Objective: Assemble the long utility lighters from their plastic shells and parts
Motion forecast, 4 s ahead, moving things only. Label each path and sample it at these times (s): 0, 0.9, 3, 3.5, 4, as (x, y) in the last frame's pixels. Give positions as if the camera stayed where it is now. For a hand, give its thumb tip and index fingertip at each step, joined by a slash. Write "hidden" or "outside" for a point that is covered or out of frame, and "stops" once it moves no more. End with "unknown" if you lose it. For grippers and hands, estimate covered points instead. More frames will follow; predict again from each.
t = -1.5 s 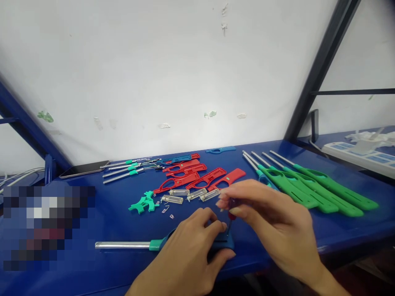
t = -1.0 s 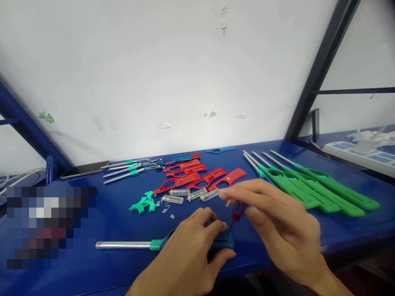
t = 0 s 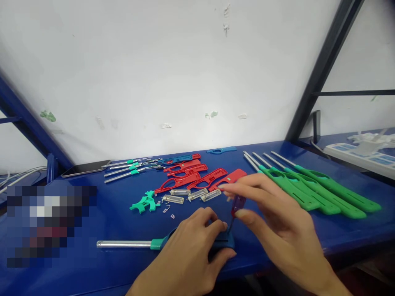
small purple-handled screwdriver: (236, 209) (237, 217) (217, 204) stops
blue utility lighter: (166, 243) (166, 242) (243, 187) (285, 178) (326, 170)
right hand: (234, 206)/(222, 192) (242, 205)/(223, 201) (277, 206)/(263, 199) unknown

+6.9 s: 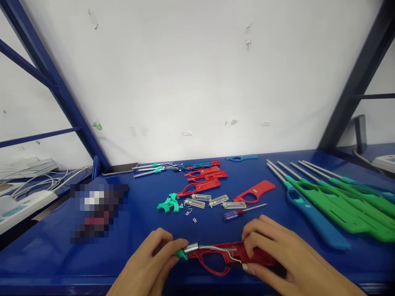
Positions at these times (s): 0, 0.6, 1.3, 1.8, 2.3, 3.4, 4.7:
left hand: (175, 254)/(192, 241) (168, 261)/(194, 245) (155, 261)/(193, 241) (182, 257)/(193, 242) (172, 259)/(196, 250) (173, 258)/(195, 251) (176, 259)/(192, 259)
right hand: (242, 267)/(251, 267) (244, 266)/(252, 267) (244, 265)/(252, 266) (241, 261)/(250, 263) (244, 263)/(251, 263) (244, 261)/(249, 262) (243, 258)/(236, 258)

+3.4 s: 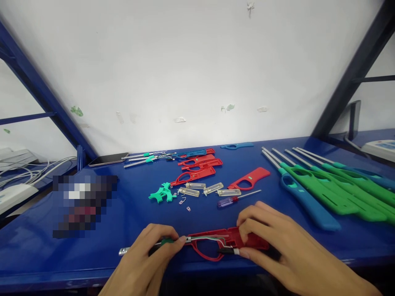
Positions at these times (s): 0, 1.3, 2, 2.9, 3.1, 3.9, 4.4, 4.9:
metal nozzle tube with green collar: (165, 243) (166, 242) (154, 241) (159, 240) stops
green plastic trigger: hidden hidden hidden (167, 195) (165, 197) (215, 242) (213, 241) (218, 241)
left hand: (165, 249)/(188, 240) (168, 250)/(185, 248) (202, 228)/(212, 239) (168, 195)/(170, 193) (167, 196)/(169, 193) (210, 239)/(214, 241) (207, 242)/(214, 246) (215, 248)/(222, 235)
right hand: (238, 247)/(243, 247) (237, 244)/(230, 245) stops

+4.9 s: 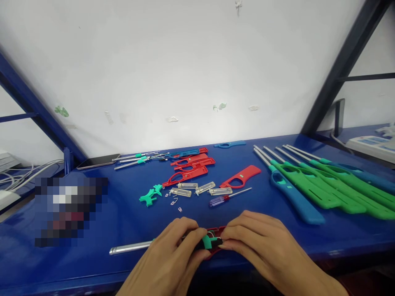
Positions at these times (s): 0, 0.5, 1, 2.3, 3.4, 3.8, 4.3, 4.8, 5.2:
left hand: (204, 249)/(212, 235) (206, 249)/(214, 245) (193, 246)/(214, 248) (182, 234)/(209, 231) (183, 242)/(209, 239) (202, 245)/(207, 252) (195, 246)/(207, 251) (192, 248)/(207, 244) (196, 245)/(206, 243)

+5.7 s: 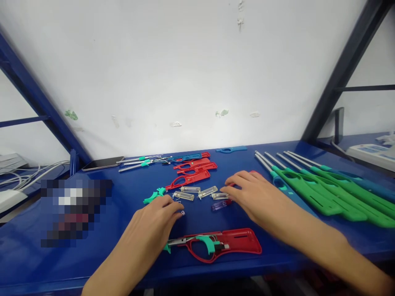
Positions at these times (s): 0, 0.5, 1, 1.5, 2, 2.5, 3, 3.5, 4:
clear gas canister: (220, 196) (218, 190) (209, 186) (212, 195) (211, 190) (209, 188) (210, 189) (206, 192) (208, 191)
small metal clip: (183, 213) (179, 203) (175, 191) (195, 190) (194, 190) (193, 189) (194, 190) (195, 192) (198, 192)
left hand: (172, 210)/(180, 212) (174, 207)/(182, 213) (176, 189)/(173, 198) (192, 185)/(194, 193) (193, 186)/(191, 188) (197, 182)/(185, 189) (196, 182)/(178, 193) (199, 183)/(172, 201) (200, 183)/(176, 199)
right hand: (238, 194)/(224, 197) (229, 187)/(221, 193) (209, 192)/(210, 188) (209, 199)/(208, 203) (206, 196)/(207, 197) (206, 192)/(204, 193) (206, 194)/(203, 193) (211, 193)/(215, 204) (210, 193)/(217, 204)

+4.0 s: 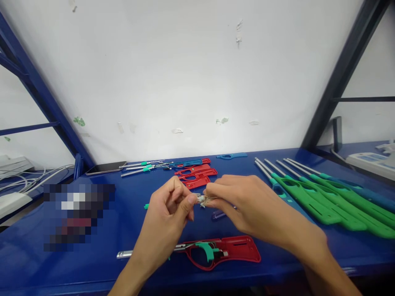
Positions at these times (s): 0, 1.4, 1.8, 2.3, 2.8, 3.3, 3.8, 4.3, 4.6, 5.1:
clear gas canister: (208, 198) (234, 211) (233, 232) (229, 233) (230, 234) (229, 234) (228, 235) stops
small metal clip: (199, 199) (218, 211) (220, 233) (215, 234) (218, 236) stops
left hand: (201, 189)/(178, 205) (207, 226)/(212, 233) (204, 228)/(214, 231) (206, 232)/(220, 235) (208, 233)/(219, 235) (208, 232)/(220, 239) (203, 232)/(211, 244) (204, 234)/(205, 254) (204, 234)/(204, 256) (204, 235)/(203, 258)
right hand: (210, 200)/(217, 211) (231, 215)/(227, 219) (230, 231)/(225, 237) (227, 235)/(218, 237) (230, 234)/(217, 234) (229, 235)/(218, 239) (228, 235)/(219, 241) (228, 239)/(219, 243) (228, 240)/(220, 244) (227, 240)/(217, 240)

